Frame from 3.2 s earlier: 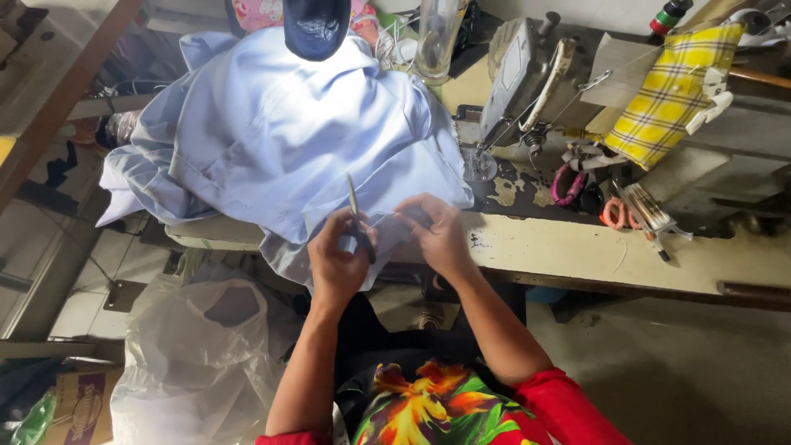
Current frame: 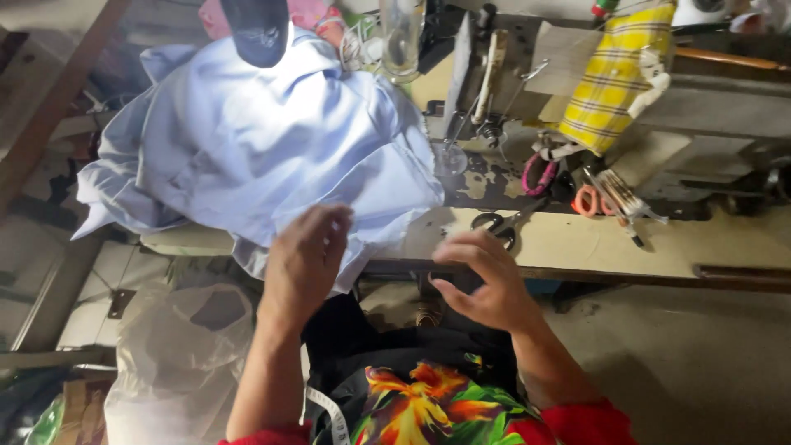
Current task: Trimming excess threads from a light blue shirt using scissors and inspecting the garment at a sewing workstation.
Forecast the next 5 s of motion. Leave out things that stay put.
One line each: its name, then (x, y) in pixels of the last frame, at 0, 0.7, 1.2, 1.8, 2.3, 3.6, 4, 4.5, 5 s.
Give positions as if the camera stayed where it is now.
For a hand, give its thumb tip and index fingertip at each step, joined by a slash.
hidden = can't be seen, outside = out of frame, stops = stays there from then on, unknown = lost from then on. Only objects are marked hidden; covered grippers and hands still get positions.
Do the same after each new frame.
light blue shirt: (269, 151) (246, 156) (236, 155) (237, 153) (237, 154) (240, 152) (233, 153) (233, 157) (236, 162)
left hand: (347, 222)/(353, 214) (367, 228)/(369, 218) (355, 215)/(358, 208) (343, 209)/(350, 208) (352, 209)/(361, 206) (365, 227)/(371, 231) (380, 254)/(387, 255) (383, 245)/(389, 248) (396, 263)/(400, 263)
right hand: (435, 287)/(434, 261) (382, 212)/(371, 211) (384, 222)/(380, 209) (373, 212)/(379, 210) (379, 212)/(386, 213) (379, 229)/(376, 219) (405, 162)/(393, 157) (389, 158)/(394, 153) (394, 176)/(382, 158)

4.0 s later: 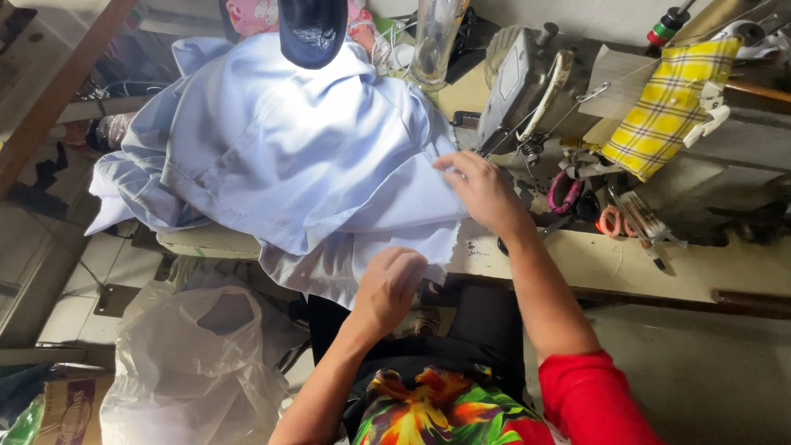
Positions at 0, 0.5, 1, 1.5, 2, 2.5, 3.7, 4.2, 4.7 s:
light blue shirt: (284, 156) (283, 160) (285, 164) (292, 164) (307, 177) (305, 171) (316, 174) stops
left hand: (418, 265)/(425, 267) (426, 257)/(430, 261) (437, 276)/(439, 276) (437, 279)/(440, 274) (445, 262)/(456, 261) (449, 263)/(457, 261) (451, 304)/(453, 307) (468, 284)/(471, 284) (458, 263)/(463, 265)
right hand: (446, 173)/(434, 167) (426, 167)/(432, 163) (430, 186)/(419, 168) (469, 255)/(470, 239) (465, 229)/(466, 226) (462, 235)/(461, 225) (480, 269)/(474, 265) (482, 282)/(471, 264) (477, 257)/(470, 253)

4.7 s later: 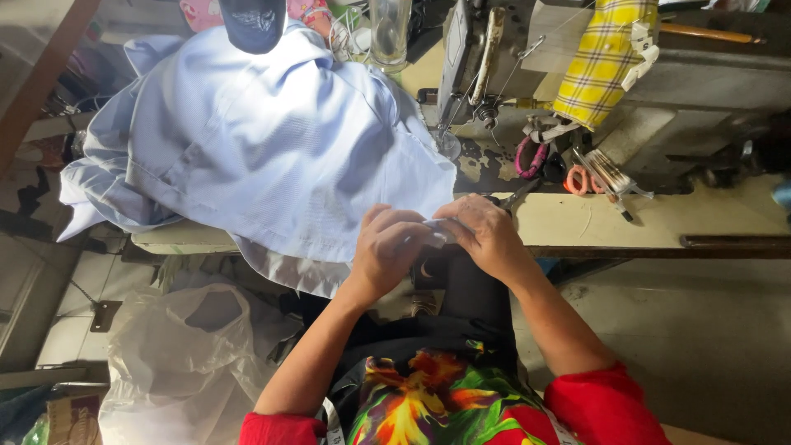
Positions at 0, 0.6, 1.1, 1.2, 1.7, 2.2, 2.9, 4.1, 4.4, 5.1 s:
light blue shirt: (267, 148) (268, 151) (269, 153) (270, 153) (268, 155) (242, 159) (233, 157) (224, 154) (219, 154) (243, 160)
left hand: (424, 230)/(429, 232) (423, 227)/(427, 228) (424, 223)/(425, 221) (425, 223)/(425, 222) (417, 217)/(420, 220) (360, 204)/(365, 193) (254, 184)/(253, 183) (190, 226)/(184, 228) (183, 204)/(182, 206) (386, 153)/(383, 153)
right hand: (441, 222)/(434, 219) (439, 213)/(427, 208) (440, 215)/(432, 214) (440, 215)/(431, 215) (434, 213)/(429, 210) (380, 189)/(376, 189) (317, 245)/(308, 215) (364, 159)/(345, 107) (310, 170)/(292, 157) (400, 226)/(417, 186)

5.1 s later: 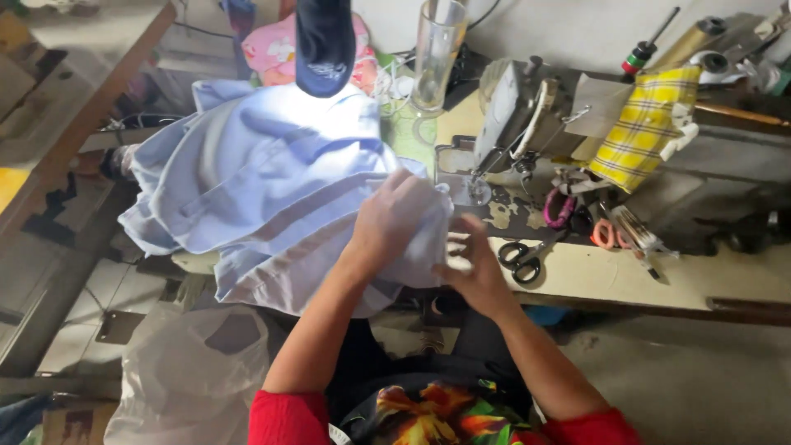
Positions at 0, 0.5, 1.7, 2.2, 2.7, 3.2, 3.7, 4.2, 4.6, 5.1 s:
left hand: (427, 196)/(423, 196) (436, 216)/(435, 220) (428, 221)/(427, 224) (400, 213)/(401, 206) (382, 230)/(367, 203) (403, 227)/(405, 213) (433, 228)/(433, 231) (436, 223)/(435, 228) (440, 223)/(433, 231) (446, 219)/(431, 200)
right hand: (430, 265)/(450, 228) (441, 218)/(452, 213) (449, 219)/(448, 219) (451, 217)/(451, 217) (450, 207)/(448, 210) (441, 209)/(441, 210) (446, 208)/(445, 210) stops

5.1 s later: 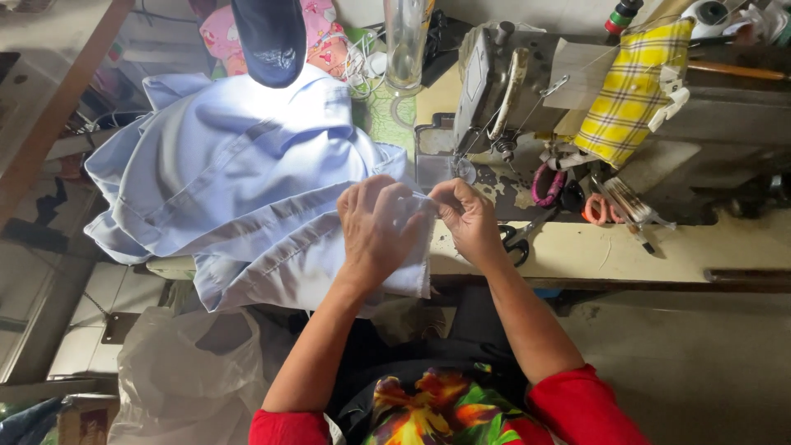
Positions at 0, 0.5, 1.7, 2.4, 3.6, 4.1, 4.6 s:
light blue shirt: (262, 189) (260, 188) (261, 188) (243, 220) (267, 225) (272, 226) (275, 225)
left hand: (424, 211)/(406, 191) (416, 208)/(423, 192) (371, 243)/(379, 236) (179, 219)/(176, 217) (456, 192)/(462, 187) (451, 179)/(454, 179) (459, 183)/(457, 179)
right hand: (428, 199)/(429, 198) (431, 201)/(429, 198) (385, 299)/(383, 225) (320, 272)/(309, 248) (473, 194)/(464, 188) (475, 187)/(465, 183) (486, 204)/(468, 198)

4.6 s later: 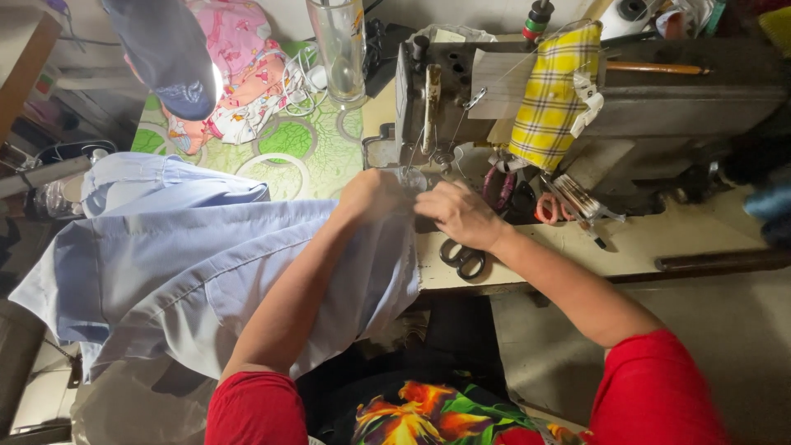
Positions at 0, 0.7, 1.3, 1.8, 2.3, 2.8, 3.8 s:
left hand: (403, 201)/(403, 196) (404, 198)/(406, 192) (396, 184)/(395, 176) (394, 178)/(395, 174) (397, 183)/(397, 178) (397, 180)/(397, 175) (403, 218)/(401, 213)
right hand: (435, 217)/(416, 213) (437, 225)/(421, 210) (436, 221)/(416, 197) (433, 221)/(417, 197) (434, 224)/(417, 198) (436, 228)/(418, 195) (433, 227)/(409, 190)

